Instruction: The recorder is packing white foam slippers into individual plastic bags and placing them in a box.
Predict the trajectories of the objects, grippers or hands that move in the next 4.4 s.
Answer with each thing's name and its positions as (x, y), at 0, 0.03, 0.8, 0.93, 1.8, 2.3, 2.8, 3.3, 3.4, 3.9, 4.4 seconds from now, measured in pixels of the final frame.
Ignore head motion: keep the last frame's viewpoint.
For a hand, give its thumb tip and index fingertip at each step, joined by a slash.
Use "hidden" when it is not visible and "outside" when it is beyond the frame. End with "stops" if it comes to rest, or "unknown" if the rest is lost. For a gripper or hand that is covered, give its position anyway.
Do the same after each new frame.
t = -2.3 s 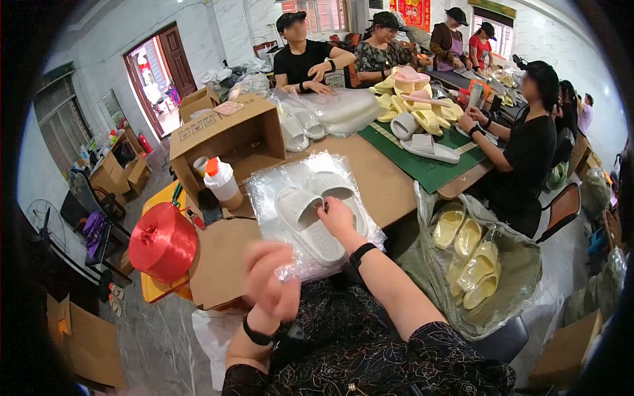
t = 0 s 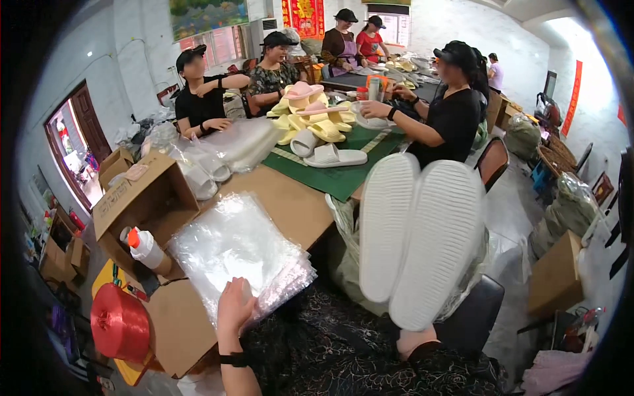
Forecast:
pair of white foam slippers: (418, 238) (406, 240) (345, 256) (365, 247) (308, 269) (299, 307) (308, 281) (272, 274) (260, 264) (238, 246) (235, 251)
left hand: (251, 298)/(244, 281) (251, 298)/(245, 282) (258, 297)/(250, 280) (245, 286)/(247, 277) (241, 277)/(243, 274) (233, 271)/(237, 264) (253, 287)/(254, 266) (270, 293)/(276, 269) (269, 294)/(274, 269) (263, 303)/(255, 272) (242, 295)/(220, 275)
right hand: (349, 253)/(342, 244) (350, 253)/(343, 244) (358, 256)/(352, 249) (373, 244)/(369, 233) (339, 275)/(331, 267) (317, 310)/(318, 305) (313, 282)/(319, 279) (273, 274)/(279, 270) (259, 261)/(265, 258) (233, 247)/(238, 232) (262, 278)/(263, 278)

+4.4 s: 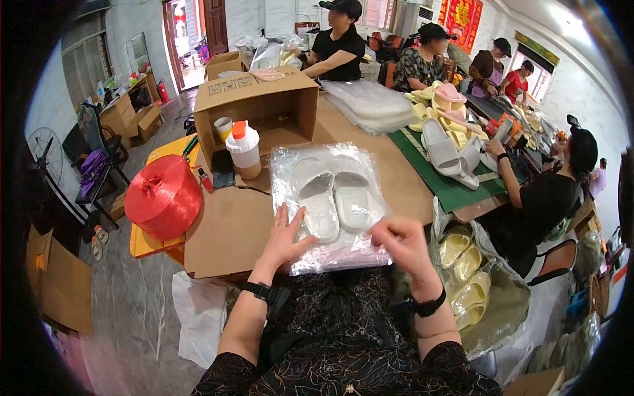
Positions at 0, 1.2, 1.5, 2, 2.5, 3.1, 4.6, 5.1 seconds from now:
pair of white foam slippers: (334, 198) (334, 198) (334, 198) (334, 198) (334, 198) (334, 198) (324, 197) (320, 196)
left hand: (313, 239)/(304, 209) (308, 241)/(299, 212) (304, 235)/(289, 207) (316, 243)/(300, 220) (301, 245)/(297, 225) (295, 247)/(293, 227) (273, 219)/(273, 203) (266, 221)/(264, 206)

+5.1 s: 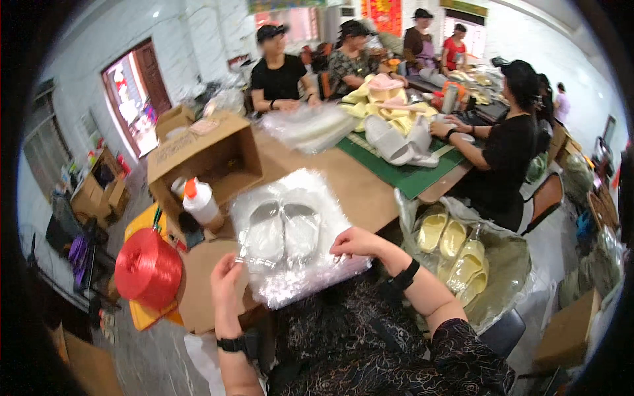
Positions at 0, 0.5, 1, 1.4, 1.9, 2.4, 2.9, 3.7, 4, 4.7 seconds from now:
pair of white foam slippers: (282, 226) (290, 210) (296, 219) (295, 219) (297, 217) (297, 217) (297, 217) (296, 215) (299, 216) (463, 196)
clear plastic bag: (287, 230) (290, 218) (299, 227) (297, 225) (295, 226) (293, 226) (293, 226) (296, 223) (298, 224) (462, 199)
left hand: (240, 264)/(234, 252) (240, 249)/(238, 240) (263, 281)/(267, 276) (283, 261)/(272, 240) (283, 268)/(272, 247) (285, 267)/(273, 246) (286, 270)/(274, 248) (293, 267)/(276, 245) (292, 269)/(271, 245) unknown
right hand: (332, 250)/(335, 253) (345, 199)/(340, 198) (360, 233)/(355, 229) (313, 233)/(311, 217) (329, 237)/(337, 219) (331, 236)/(338, 220) (332, 239)/(338, 221) (288, 215)/(304, 208) (298, 208)/(303, 207) (460, 194)/(465, 196)

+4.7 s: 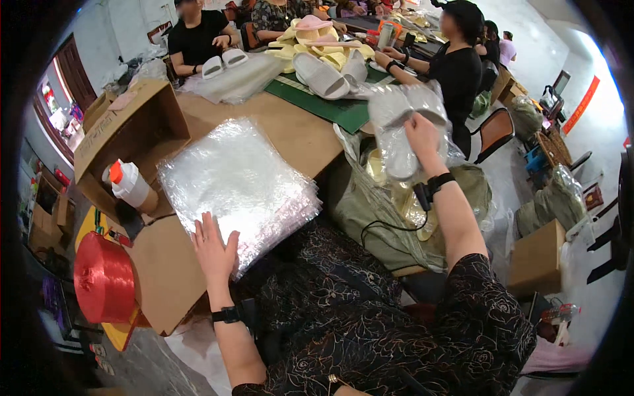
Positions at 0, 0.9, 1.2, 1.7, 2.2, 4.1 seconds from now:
pair of white foam slippers: (409, 127) hidden hidden hidden hidden (404, 204)
pair of white foam slippers: (329, 75) (329, 75) (329, 71) (326, 73) (298, 116) (278, 180)
clear plastic bag: (409, 129) hidden hidden hidden hidden (404, 204)
right hand: (406, 125)/(412, 127) (342, 132)/(344, 129) (321, 83)/(322, 82) (318, 84)/(316, 83) (254, 105)/(249, 92) (271, 176)/(271, 162)

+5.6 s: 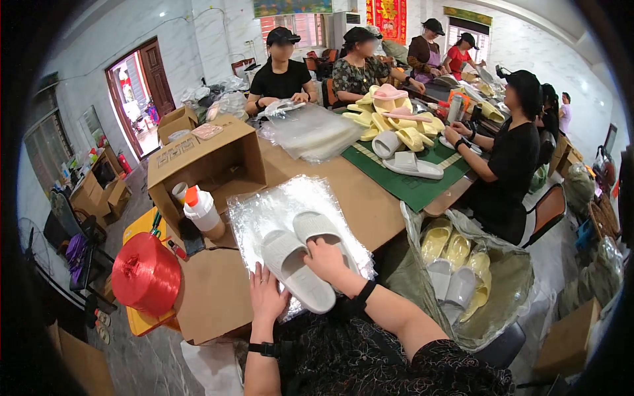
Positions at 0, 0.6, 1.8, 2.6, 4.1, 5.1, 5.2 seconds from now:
pair of white foam slippers: (309, 257) (389, 258) (351, 306) (318, 269) (300, 237) (300, 255) (300, 255)
clear plastic bag: (294, 230) (294, 230) (300, 246) (284, 259) (299, 252) (303, 269) (303, 268)
left hand: (288, 287)/(273, 266) (299, 292)/(284, 270) (297, 268)/(298, 259) (324, 280)/(327, 264) (267, 284)/(246, 267) (283, 273)/(268, 251) (283, 272)/(267, 251)
right hand: (305, 257)/(311, 248) (395, 258)/(401, 259) (359, 307)/(360, 295) (322, 266)/(325, 261) (356, 253)/(361, 242) (337, 297)/(329, 282) (331, 289)/(322, 276)

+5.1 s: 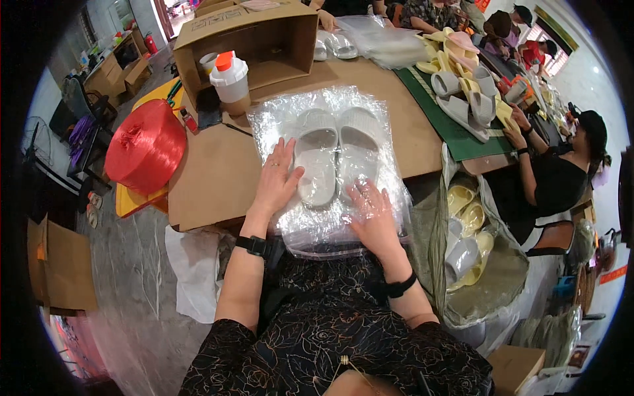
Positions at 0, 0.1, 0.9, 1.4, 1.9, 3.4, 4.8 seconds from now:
clear plastic bag: (330, 168) (329, 168) (327, 167) (329, 168) (330, 165) (329, 155) (324, 156)
left hand: (301, 168)/(292, 139) (301, 168)/(291, 139) (280, 180)/(286, 148) (285, 231)/(293, 229) (263, 216)/(268, 212) (308, 190)/(307, 169) (296, 193)/(294, 170)
right hand: (351, 212)/(349, 193) (347, 202)/(343, 185) (425, 210)/(425, 196) (406, 212)/(405, 201) (400, 213)/(400, 214) (316, 203)/(317, 182) (349, 183)/(365, 157)

